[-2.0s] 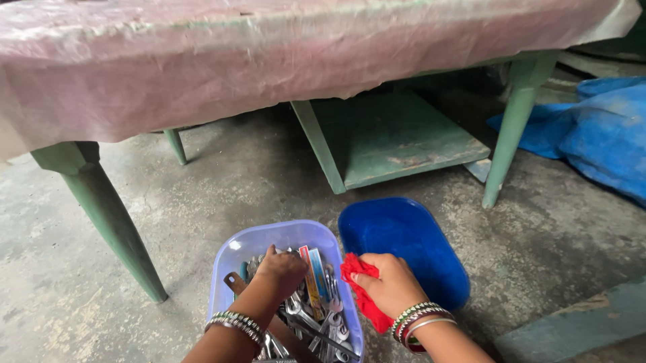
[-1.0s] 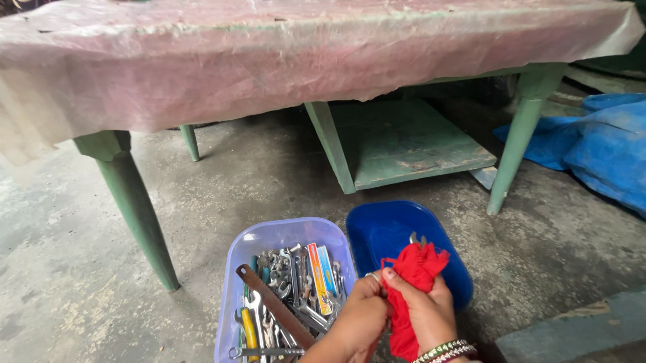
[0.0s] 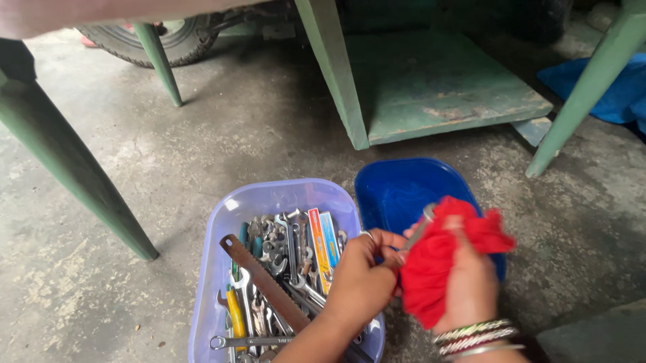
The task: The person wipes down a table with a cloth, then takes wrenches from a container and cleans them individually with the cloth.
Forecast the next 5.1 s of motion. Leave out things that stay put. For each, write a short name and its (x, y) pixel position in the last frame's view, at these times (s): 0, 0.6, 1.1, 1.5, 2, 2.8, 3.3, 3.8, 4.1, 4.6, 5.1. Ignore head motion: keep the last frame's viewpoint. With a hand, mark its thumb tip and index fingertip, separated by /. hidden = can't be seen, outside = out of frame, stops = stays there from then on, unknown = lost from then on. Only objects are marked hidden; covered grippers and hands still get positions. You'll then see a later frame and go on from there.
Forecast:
red cloth: (442, 257) (458, 246) (460, 249) (474, 241) (410, 245) (452, 251) (455, 234) (444, 223) (417, 230) (457, 233) (412, 252)
silver open-ended wrench: (412, 242) (427, 238) (430, 243) (432, 246) (409, 228) (415, 245) (407, 225) (411, 228) (414, 215) (415, 227) (412, 218)
left hand: (410, 259)/(413, 257) (413, 241)/(420, 272) (420, 262)/(406, 274) (429, 260)/(430, 262) (398, 239)/(413, 242) (422, 252)/(421, 235) (387, 242)/(391, 240) (394, 245)/(402, 239) (384, 244)/(403, 230) (393, 232)/(402, 226) (393, 231)/(401, 216)
right hand: (454, 220)/(430, 220) (453, 212)/(441, 215) (449, 224)/(451, 217) (492, 193)/(489, 191) (421, 248)/(409, 219) (459, 248)/(441, 227) (473, 222)/(460, 189) (457, 236)/(445, 201) (433, 253)/(416, 215) (466, 244)/(452, 208) (424, 264)/(405, 228)

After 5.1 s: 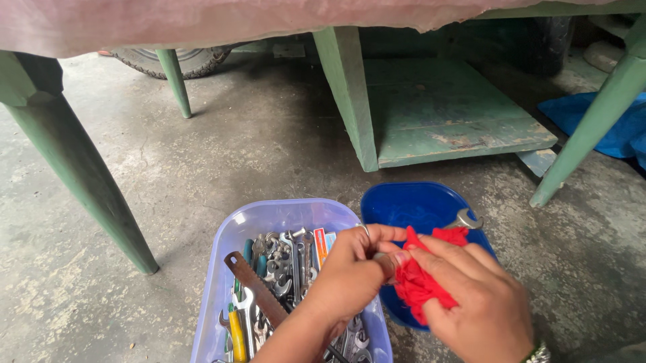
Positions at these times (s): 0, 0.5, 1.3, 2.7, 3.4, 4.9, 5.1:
red cloth: (424, 277) (476, 274) (511, 234) (439, 275) (446, 262) (419, 261) (442, 250)
silver open-ended wrench: (424, 242) (429, 252) (436, 252) (400, 241) (414, 261) (413, 247) (412, 258)
left hand: (405, 255)/(412, 239) (406, 264)/(416, 244) (387, 275)/(410, 248) (416, 243)/(408, 249) (414, 262)/(407, 262) (397, 271)/(407, 276) (413, 269)/(404, 284)
right hand: (436, 291)/(418, 252) (473, 264)/(480, 221) (518, 217)/(547, 190) (437, 287)/(438, 263) (444, 259)/(437, 234) (432, 301)/(416, 233) (452, 286)/(449, 222)

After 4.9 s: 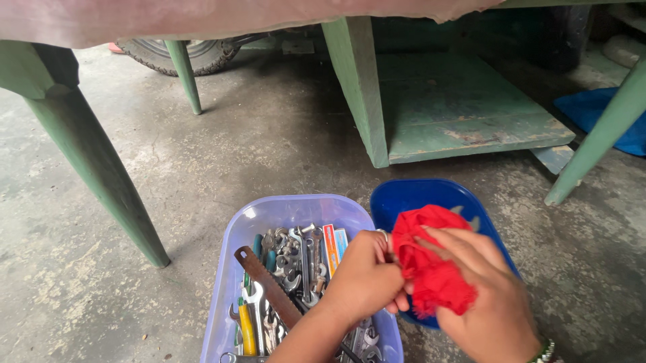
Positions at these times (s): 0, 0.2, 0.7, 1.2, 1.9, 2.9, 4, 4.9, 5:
red cloth: (430, 258) (453, 247) (472, 251) (430, 256) (498, 240) (511, 245) (419, 245) (454, 266) (440, 277)
silver open-ended wrench: (424, 244) (423, 255) (434, 257) (429, 244) (446, 252) (443, 253) (428, 237) (431, 225) (434, 241)
left hand: (407, 268)/(418, 273) (424, 266)/(415, 281) (417, 256)/(422, 273) (416, 265)/(432, 259) (428, 266)/(438, 262) (410, 267)/(421, 254) (408, 262)/(422, 254) (412, 252)/(422, 235) (429, 257)/(438, 241)
right hand: (443, 298)/(427, 230) (463, 284)/(461, 218) (475, 271)/(474, 237) (440, 289)/(431, 226) (479, 255)/(483, 226) (480, 239)/(494, 224) (420, 271)/(420, 244) (476, 240)/(460, 231) (451, 245)/(427, 240)

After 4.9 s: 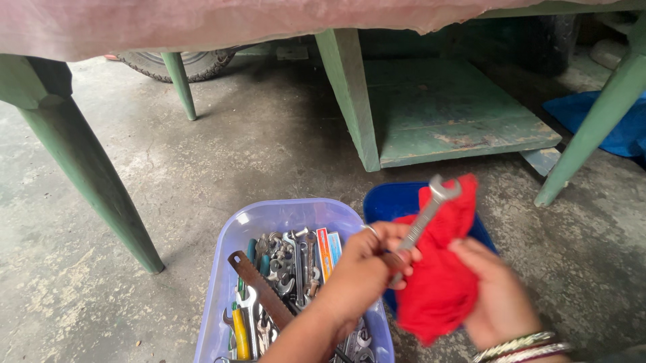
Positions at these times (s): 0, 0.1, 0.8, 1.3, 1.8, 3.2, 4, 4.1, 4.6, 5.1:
red cloth: (442, 267) (429, 277) (445, 285) (414, 282) (453, 262) (483, 252) (446, 245) (427, 254) (430, 258) (438, 290)
silver open-ended wrench: (419, 227) (422, 242) (417, 269) (399, 262) (385, 242) (428, 247) (418, 244) (423, 241) (430, 249) (419, 238)
left hand: (401, 253)/(411, 237) (417, 258)/(426, 243) (430, 241)/(429, 236) (382, 212)/(383, 219) (337, 208)/(339, 214) (406, 245)/(418, 245) (395, 240)/(410, 234) (397, 235)/(412, 227) (409, 244)/(416, 229) (403, 243)/(415, 230)
right hand: (464, 241)/(448, 232) (439, 246)/(416, 242) (427, 263)/(422, 250) (403, 295)/(399, 278) (447, 252)/(444, 235) (504, 247)/(488, 216) (459, 265)/(460, 225) (442, 272)/(435, 235) (440, 273)/(437, 239) (451, 300)/(455, 256)

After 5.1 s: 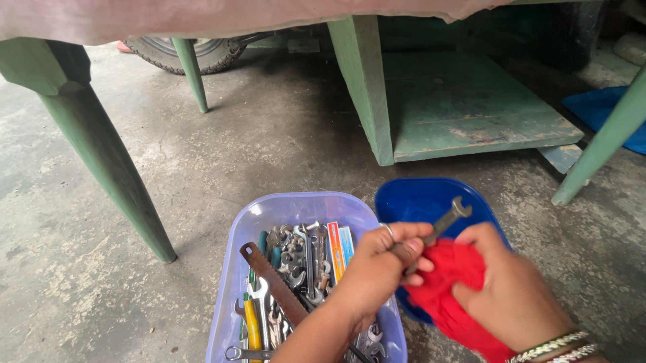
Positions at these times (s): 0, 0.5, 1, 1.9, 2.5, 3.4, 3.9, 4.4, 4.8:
red cloth: (451, 287) (460, 273) (465, 261) (521, 257) (446, 272) (506, 261) (495, 249) (466, 274) (511, 259)
silver open-ended wrench: (434, 234) (440, 237) (440, 253) (455, 254) (443, 230) (454, 248) (443, 253) (453, 242) (468, 255)
left hand: (417, 239)/(430, 227) (434, 249)/(451, 236) (446, 257)/(459, 226) (431, 265)/(444, 275) (431, 258)/(438, 252) (438, 272)/(451, 261) (437, 265)/(449, 260) (446, 271)/(460, 254) (445, 287)/(461, 275)
right hand: (465, 299)/(469, 254) (462, 248)/(467, 224) (455, 242)/(505, 205) (536, 228)/(516, 220) (448, 266)/(447, 236) (500, 241)/(509, 224) (506, 236)/(516, 221) (457, 242)/(459, 234) (517, 218)/(509, 209)

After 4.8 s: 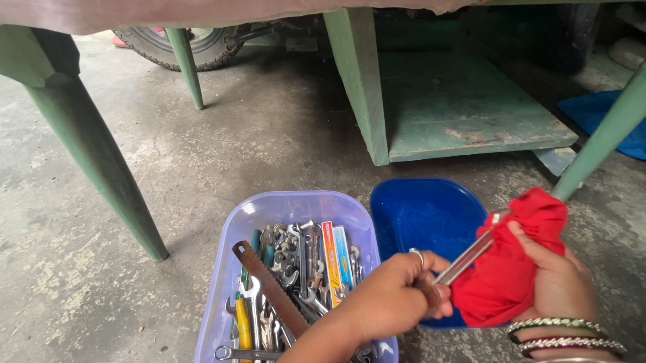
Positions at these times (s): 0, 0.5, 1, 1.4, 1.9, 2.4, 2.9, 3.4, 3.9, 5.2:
red cloth: (510, 262) (465, 272) (446, 286) (483, 271) (489, 274) (510, 270) (462, 286) (506, 271) (448, 284) (478, 256)
silver open-ended wrench: (466, 258) (393, 233) (396, 231) (412, 249) (464, 254) (459, 259) (402, 223) (382, 234) hidden (442, 266)
left hand: (443, 290)/(459, 277) (414, 248)/(406, 236) (416, 242)/(408, 234) (412, 249)/(422, 252) (438, 277)/(439, 263) (423, 282)/(427, 277) (399, 224)/(399, 214) (390, 218)/(395, 219) (416, 285)/(446, 248) (433, 277)/(438, 270)
right hand: (516, 221)/(509, 211) (465, 242)/(470, 224) (434, 251)/(422, 244) (488, 232)/(475, 230) (494, 237)/(477, 235) (505, 227)/(499, 226) (464, 241)/(451, 234) (527, 220)/(515, 223) (437, 255)/(423, 247) (451, 255)/(458, 234)

